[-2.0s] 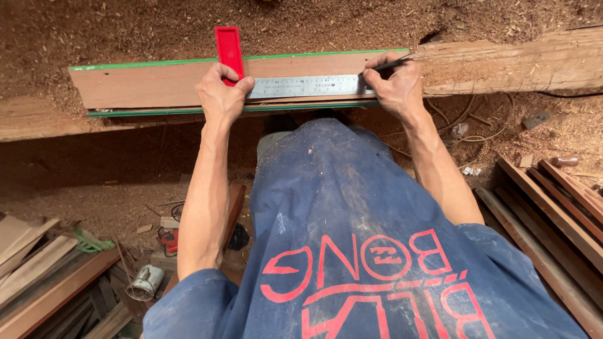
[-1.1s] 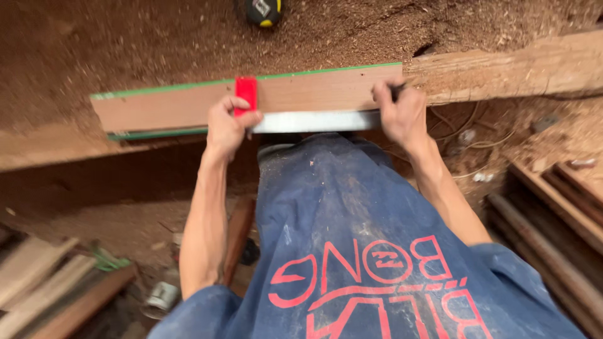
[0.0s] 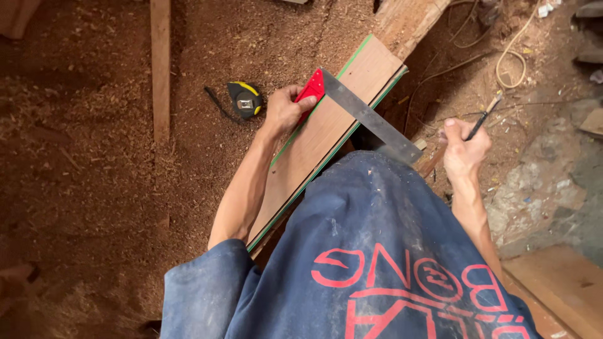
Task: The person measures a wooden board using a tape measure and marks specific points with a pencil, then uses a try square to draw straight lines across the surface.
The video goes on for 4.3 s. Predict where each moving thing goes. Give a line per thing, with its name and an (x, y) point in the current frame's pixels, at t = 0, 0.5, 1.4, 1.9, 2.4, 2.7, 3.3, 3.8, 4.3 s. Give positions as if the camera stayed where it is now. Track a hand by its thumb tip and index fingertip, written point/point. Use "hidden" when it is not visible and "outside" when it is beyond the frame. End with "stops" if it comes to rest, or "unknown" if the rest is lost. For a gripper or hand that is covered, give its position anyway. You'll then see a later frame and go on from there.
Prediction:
black pencil: (481, 121) (438, 94) (428, 101) (404, 105) (384, 101) (371, 91) (400, 121) (381, 109) (417, 98)
left hand: (315, 100)/(310, 98) (317, 98)/(317, 91) stops
right hand: (449, 119)/(446, 121) (413, 102)/(420, 111) (413, 98)/(410, 96) (391, 101)/(390, 95) (375, 100)/(373, 93) (363, 91)/(361, 85) (389, 116)/(385, 112) (371, 107)/(368, 101) (404, 96)/(403, 92)

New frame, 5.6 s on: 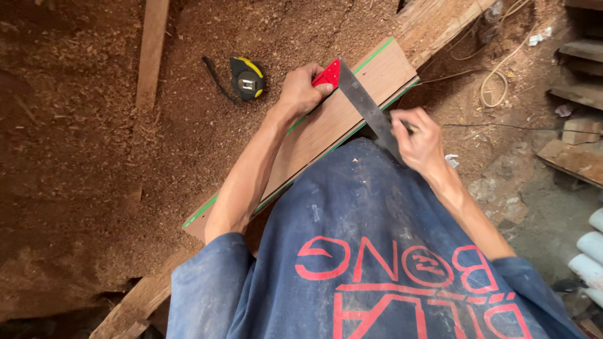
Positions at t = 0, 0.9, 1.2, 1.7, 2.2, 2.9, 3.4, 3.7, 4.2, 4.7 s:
try square with red handle: (354, 89) (359, 81) (355, 80) (356, 79) (354, 79) (360, 64) (366, 62) (367, 60) outside outside
black pencil: (405, 125) (449, 126) (445, 123) (423, 89) (417, 100) (461, 107) (432, 63) (429, 72) (498, 132) (419, 127)
black and yellow tape measure: (248, 79) (248, 79) (248, 79) (248, 79) (248, 79) (248, 79) (248, 79) (248, 79) (248, 79) (254, 107)
left hand: (332, 87)/(324, 79) (343, 76)/(336, 68) (346, 74)/(337, 66) (346, 74)/(339, 67) (346, 74)/(337, 66) (362, 58)/(356, 50) (362, 58)/(354, 48) (363, 57)/(356, 46) (280, 24)/(272, 25) (271, 119)/(245, 94)
right hand: (394, 117)/(392, 114) (439, 122)/(437, 117) (437, 116)/(435, 113) (416, 84)/(410, 81) (408, 96)/(404, 93) (454, 100)/(451, 96) (422, 62)/(419, 55) (423, 71)/(420, 65) (488, 120)/(480, 119) (410, 131)/(403, 133)

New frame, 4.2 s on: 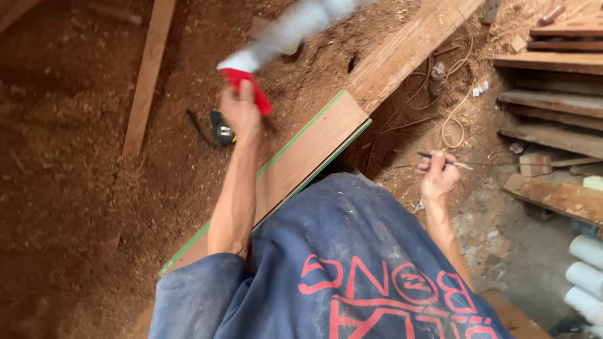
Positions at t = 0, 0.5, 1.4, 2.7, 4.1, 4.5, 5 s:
try square with red handle: (264, 52) (192, 95) stops
black pencil: (445, 161) (378, 161) hidden (356, 119) (353, 118) (350, 121) (243, 213)
black and yellow tape measure: (222, 129) (233, 148) (311, 251) (211, 286) (209, 287) (211, 283) (197, 289)
left hand: (252, 83)/(246, 84) (247, 159)/(223, 139) (318, 249)/(312, 242) (203, 267)/(195, 273) (202, 265)/(193, 272) (202, 267)/(194, 275) (199, 272)/(190, 280)
right hand: (434, 151)/(428, 151) (370, 164)/(366, 167) (381, 127)/(374, 125) (340, 130)/(342, 127) (339, 129)/(341, 132) (338, 127)/(343, 128) (234, 227)/(239, 225)

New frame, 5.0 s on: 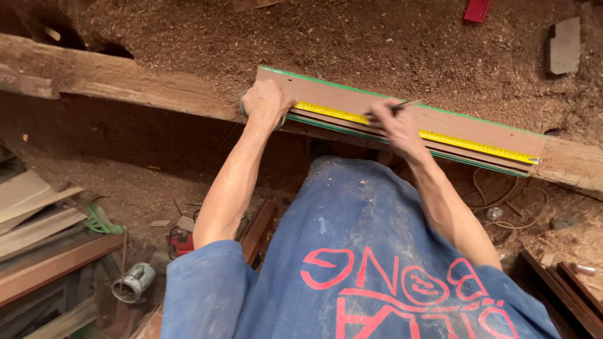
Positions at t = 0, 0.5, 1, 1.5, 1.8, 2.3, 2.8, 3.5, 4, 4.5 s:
black pencil: (397, 107) (360, 98) (361, 97) (361, 97) (339, 93) (321, 95) (325, 93) (533, 175) (544, 165) (543, 166)
black and yellow tape measure: (259, 111) (256, 106) (255, 105) (255, 105) (254, 104) (253, 103) (236, 103) (247, 112) stops
left hand: (294, 101)/(274, 97) (293, 101)/(273, 97) (292, 100)/(274, 97) (289, 100)/(275, 98) (292, 100)/(273, 95) (288, 95)/(275, 95) (268, 91)/(255, 89) (273, 95)/(256, 91) stops
right hand: (378, 107)/(373, 111) (341, 105)/(342, 103) (343, 104)/(345, 102) (343, 103)/(344, 101) (321, 99)/(324, 96) (306, 96)/(308, 94) (312, 94)/(314, 96) (513, 163)/(505, 171) (516, 153)/(517, 168) (512, 153)/(517, 169)

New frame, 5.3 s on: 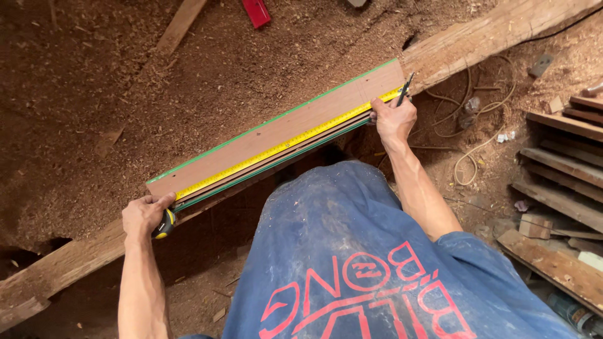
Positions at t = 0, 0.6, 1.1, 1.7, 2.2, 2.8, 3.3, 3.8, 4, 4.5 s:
black pencil: (405, 90) (352, 101) (192, 179) (193, 173) (192, 173) (190, 174) (201, 194) (210, 202) stops
black and yellow tape measure: (164, 222) (166, 222) (143, 227) stops
left hand: (172, 195)/(161, 202) (167, 202)/(151, 202) (163, 200)/(151, 205) (162, 201)/(154, 206) (161, 201)/(155, 206) (161, 201)/(152, 206) (159, 202)/(152, 206) (157, 202)/(146, 207) stops
right hand: (374, 98)/(386, 109) (345, 98)/(340, 114) (185, 188)/(186, 183) (186, 182)/(190, 179) (185, 183)/(189, 180) (183, 182)/(187, 180) (198, 194)/(199, 190) (214, 185)/(208, 188) (215, 184)/(211, 187) (219, 184)/(211, 186)

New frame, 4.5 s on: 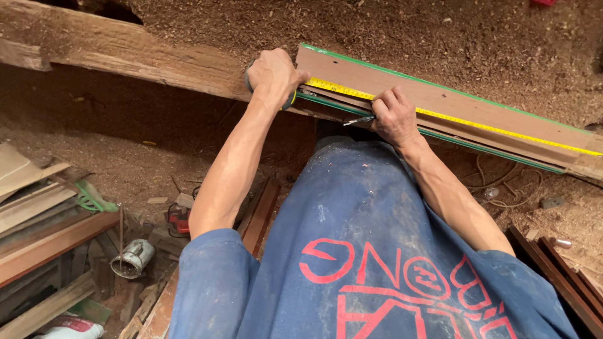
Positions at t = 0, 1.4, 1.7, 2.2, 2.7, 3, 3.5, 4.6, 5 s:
black pencil: (362, 120) (367, 77) (370, 75) (370, 76) (360, 77) (360, 77) (355, 72) (342, 69) (350, 61)
black and yellow tape measure: (270, 88) (260, 82) (259, 83) (269, 88) stops
right hand: (380, 111)/(376, 107) (348, 79)/(350, 77) (351, 78)/(352, 76) (350, 79)/(352, 77) (343, 80)/(344, 78) (342, 79)/(344, 78) (335, 75)/(336, 74) (323, 73)/(325, 71) (330, 66)/(331, 67)

